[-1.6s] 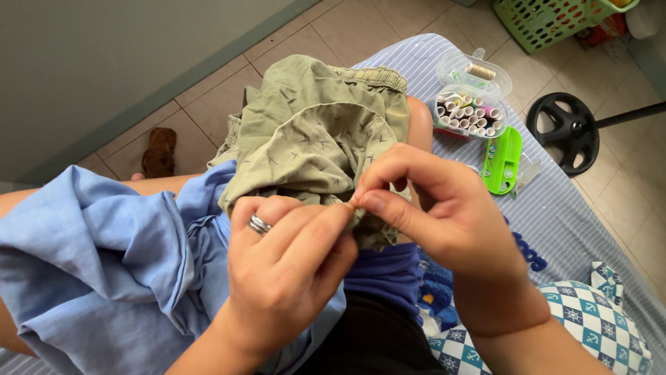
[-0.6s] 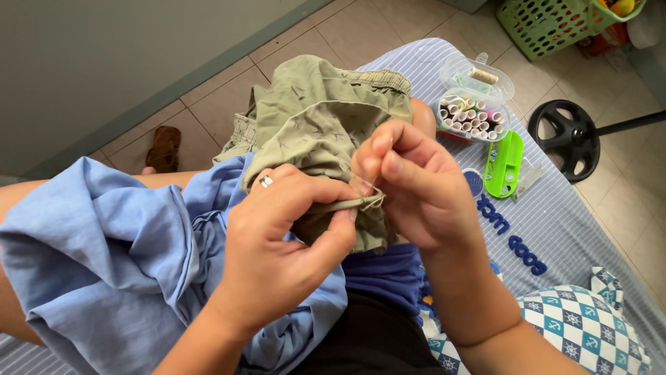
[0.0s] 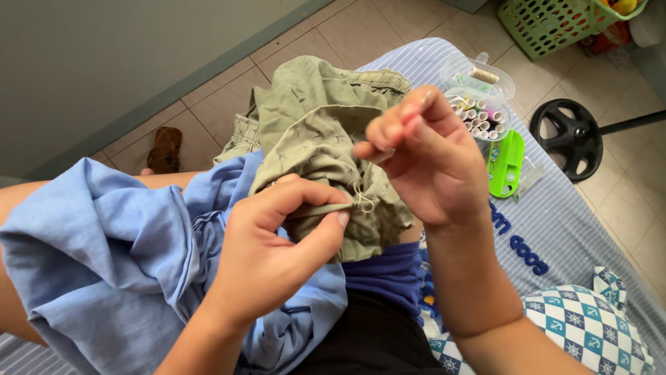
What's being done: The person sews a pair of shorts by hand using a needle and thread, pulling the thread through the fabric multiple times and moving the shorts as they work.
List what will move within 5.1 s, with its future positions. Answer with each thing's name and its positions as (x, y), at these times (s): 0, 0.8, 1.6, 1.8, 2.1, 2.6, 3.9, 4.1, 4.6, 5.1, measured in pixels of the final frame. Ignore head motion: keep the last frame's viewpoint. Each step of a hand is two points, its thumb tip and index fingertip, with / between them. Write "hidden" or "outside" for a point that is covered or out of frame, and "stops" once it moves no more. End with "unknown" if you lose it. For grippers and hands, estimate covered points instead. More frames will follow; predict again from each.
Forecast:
sewing needle with thread: (403, 121) (406, 6) (431, 21) (369, 161) (369, 201) (364, 208) (604, 150) (646, 140) (426, 198) (367, 205)
left hand: (341, 222)/(345, 207) (343, 225)/(350, 210) (352, 235)/(357, 218) (355, 231)/(351, 216) (354, 232)/(350, 218) (351, 227)/(348, 215) (341, 198)/(336, 194) (341, 199)/(331, 196) (346, 207)/(338, 198) (349, 213)/(337, 200)
right hand: (420, 106)/(418, 111) (414, 15)/(399, 14) (451, 26)/(441, 33) (409, 121)/(400, 117) (366, 190)/(373, 187) (367, 197)/(369, 197) (501, 207)/(485, 204) (643, 159)/(637, 155) (449, 197)/(447, 187) (383, 217)/(382, 208)

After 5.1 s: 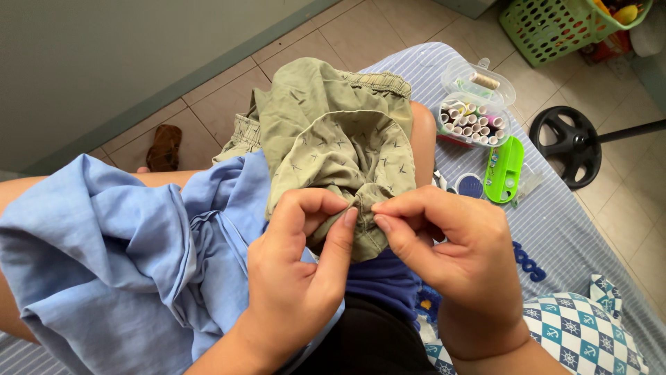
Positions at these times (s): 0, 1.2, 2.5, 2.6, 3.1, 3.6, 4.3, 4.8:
sewing needle with thread: (368, 211) (369, 220) (370, 225) (373, 226) (369, 198) (383, 30) (401, 75) (360, 207)
left hand: (350, 219)/(339, 206) (356, 255)/(369, 232) (346, 249)/(358, 230) (348, 253)/(361, 232) (350, 227)/(350, 209) (352, 235)/(361, 225) (344, 235)/(356, 221) (348, 232)/(348, 217)
right hand: (384, 223)/(383, 214) (394, 202)/(387, 182) (441, 189)/(440, 171) (423, 202)/(420, 185) (377, 169)/(369, 168) (392, 42)/(382, 50) (416, 67)/(408, 66) (362, 201)/(366, 199)

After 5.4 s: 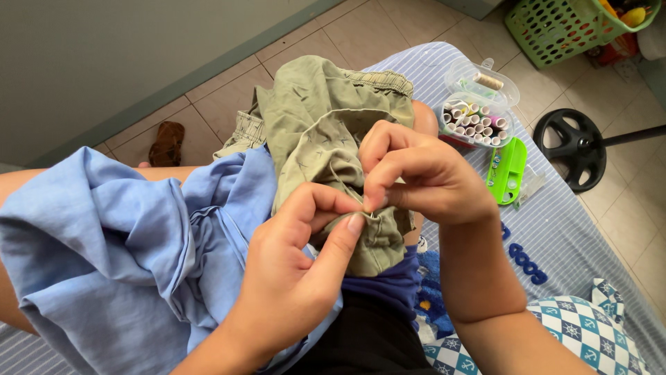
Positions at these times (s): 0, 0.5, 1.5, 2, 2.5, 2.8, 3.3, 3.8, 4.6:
sewing needle with thread: (370, 214) (370, 206) (661, 153) (504, 189) (373, 218) (371, 216) (370, 210) (379, 215) (384, 212)
left hand: (357, 225)/(354, 215) (356, 219)/(354, 211) (370, 219)/(358, 219) (356, 223)/(351, 211) (355, 223)/(344, 209) (361, 225)/(358, 213) (353, 220)/(348, 206) (364, 225)/(367, 209) (366, 231)/(375, 212)
right hand: (373, 207)/(375, 207) (375, 203)/(372, 192) (644, 178)/(619, 176) (522, 215)/(493, 199) (392, 238)/(390, 225) (386, 231)/(385, 219) (380, 223)/(387, 210) (392, 227)/(407, 206) (421, 174)/(405, 165)

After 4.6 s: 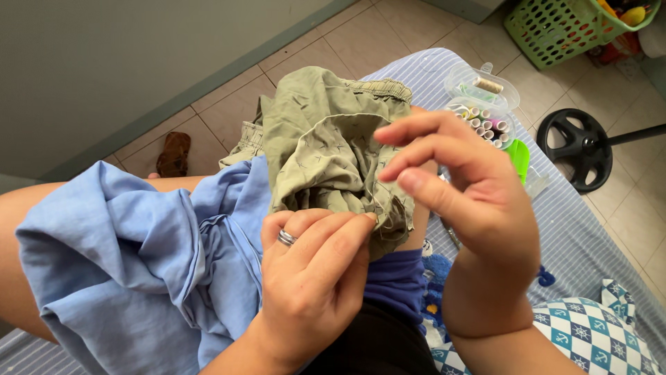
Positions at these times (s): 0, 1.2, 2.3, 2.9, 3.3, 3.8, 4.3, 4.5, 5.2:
sewing needle with thread: (378, 216) (368, 192) (399, 15) (363, 202) (361, 209) (363, 220) (364, 226) (364, 223) (644, 148)
left hand: (361, 235)/(368, 216) (350, 225)/(350, 214) (348, 236)/(358, 227) (345, 228)/(345, 218) (347, 228)/(346, 220) (351, 225)/(349, 219) (352, 221)/(350, 215) (351, 217)/(347, 211) (346, 220)/(333, 216)
right hand: (412, 178)/(397, 170) (376, 184)/(370, 183) (405, 27)/(393, 30) (363, 192)/(364, 187) (362, 198)/(361, 197) (367, 210)/(368, 207) (376, 198)/(373, 191) (383, 216)/(371, 203) (639, 169)/(619, 168)

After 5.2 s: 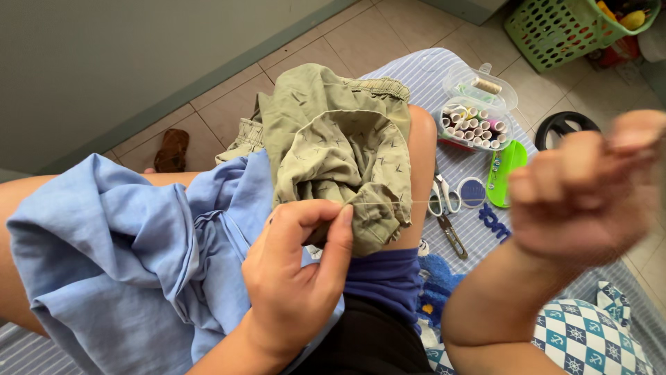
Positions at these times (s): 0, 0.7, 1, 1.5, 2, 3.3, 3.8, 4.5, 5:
sewing needle with thread: (645, 146) (379, 223) (372, 219) (368, 215) (376, 216) (403, 132) (439, 24) (445, 52) (359, 205)
left hand: (347, 215)/(334, 210) (352, 220)/(342, 211) (354, 221)/(341, 210) (357, 222)/(349, 214) (357, 223)/(349, 217) (355, 227)/(355, 210) (348, 223)/(357, 221) (346, 223)/(355, 217) (343, 222)/(336, 206)
right hand: (640, 166)/(620, 165) (399, 230)/(396, 219) (391, 228)/(388, 216) (380, 221)/(379, 210) (386, 234)/(399, 210) (414, 138)/(405, 149) (435, 45)/(422, 32) (440, 57)/(434, 53) (371, 195)/(362, 192)

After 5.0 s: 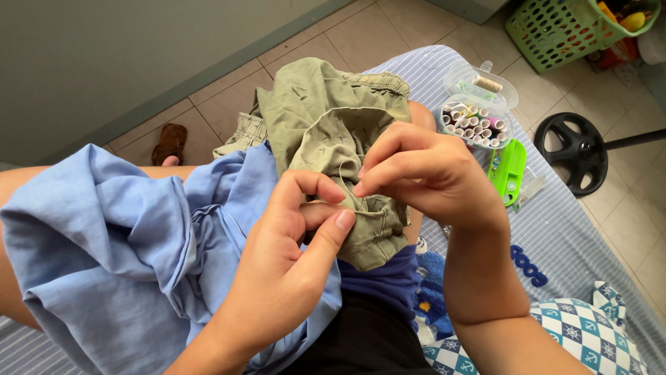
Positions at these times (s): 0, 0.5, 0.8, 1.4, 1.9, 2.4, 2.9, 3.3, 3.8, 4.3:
sewing needle with thread: (361, 202) (366, 207) (369, 211) (366, 210) (372, 207) (396, 199) (471, 183) (651, 168) (465, 188) (385, 211)
left hand: (346, 219)/(339, 202) (350, 219)/(341, 205) (354, 218)/(344, 207) (363, 225)/(359, 216) (363, 213)/(360, 211) (371, 210)/(368, 202) (365, 203)/(367, 200) (354, 205)/(364, 203) (359, 205)/(371, 202) (355, 213)/(352, 213)
right hand: (374, 192)/(365, 189) (372, 201)/(369, 196) (376, 202)/(375, 201) (376, 204)/(380, 208) (385, 215)/(377, 189) (409, 199)/(413, 191) (438, 187)/(448, 183) (645, 182)/(633, 193) (517, 209)/(510, 203) (403, 220)/(406, 211)

